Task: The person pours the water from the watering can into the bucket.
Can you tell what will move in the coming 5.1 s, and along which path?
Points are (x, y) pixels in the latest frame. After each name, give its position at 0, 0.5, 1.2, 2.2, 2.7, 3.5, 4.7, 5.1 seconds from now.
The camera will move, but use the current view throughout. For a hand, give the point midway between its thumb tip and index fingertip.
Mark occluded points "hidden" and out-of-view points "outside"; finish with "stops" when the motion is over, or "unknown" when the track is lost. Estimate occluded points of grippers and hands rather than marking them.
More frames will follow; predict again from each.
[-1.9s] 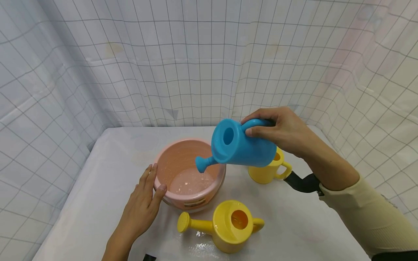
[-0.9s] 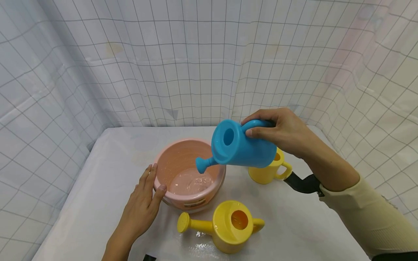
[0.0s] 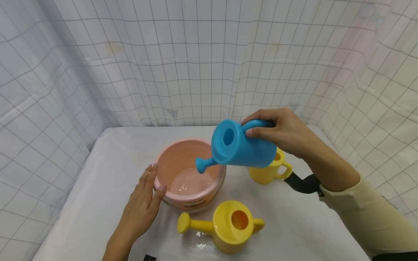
blue watering can: (244, 144) (244, 144) (244, 143) (245, 143) (249, 144) (253, 146) (262, 155) (263, 158)
right hand: (237, 129) (238, 128) (239, 128) (244, 127) (251, 127) (260, 130) (274, 144) (278, 148)

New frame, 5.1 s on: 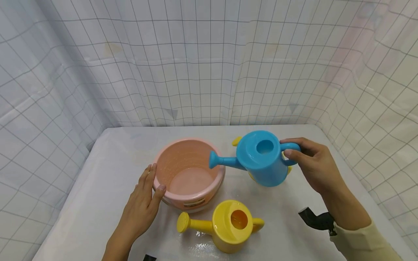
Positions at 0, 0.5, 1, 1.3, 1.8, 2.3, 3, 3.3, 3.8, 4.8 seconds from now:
blue watering can: (263, 158) (267, 162) (269, 167) (271, 170) (276, 174) (275, 181) (271, 186) (270, 189) stops
right hand: (277, 148) (282, 154) (284, 161) (287, 163) (291, 169) (289, 177) (285, 181) (282, 184) (280, 186) (280, 187)

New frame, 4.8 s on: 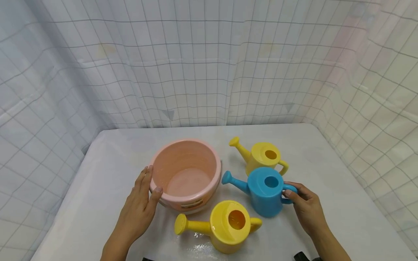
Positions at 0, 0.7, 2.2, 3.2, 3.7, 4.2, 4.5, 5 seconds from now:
right hand: (277, 186) (276, 188) (281, 185) (286, 172) (286, 167) (281, 163) (279, 162) (273, 160)

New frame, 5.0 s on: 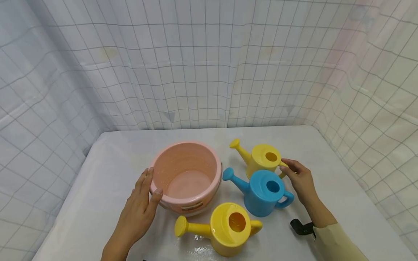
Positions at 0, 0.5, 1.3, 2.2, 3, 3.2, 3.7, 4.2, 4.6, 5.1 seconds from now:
yellow watering can: (264, 162) (264, 162) (264, 162) (267, 161) (270, 161) (270, 161) (274, 161) (280, 156) (283, 152) (284, 148)
right hand: (274, 162) (272, 163) (272, 165) (274, 162) (279, 160) (279, 160) (284, 158) (290, 151) (294, 147) (297, 143)

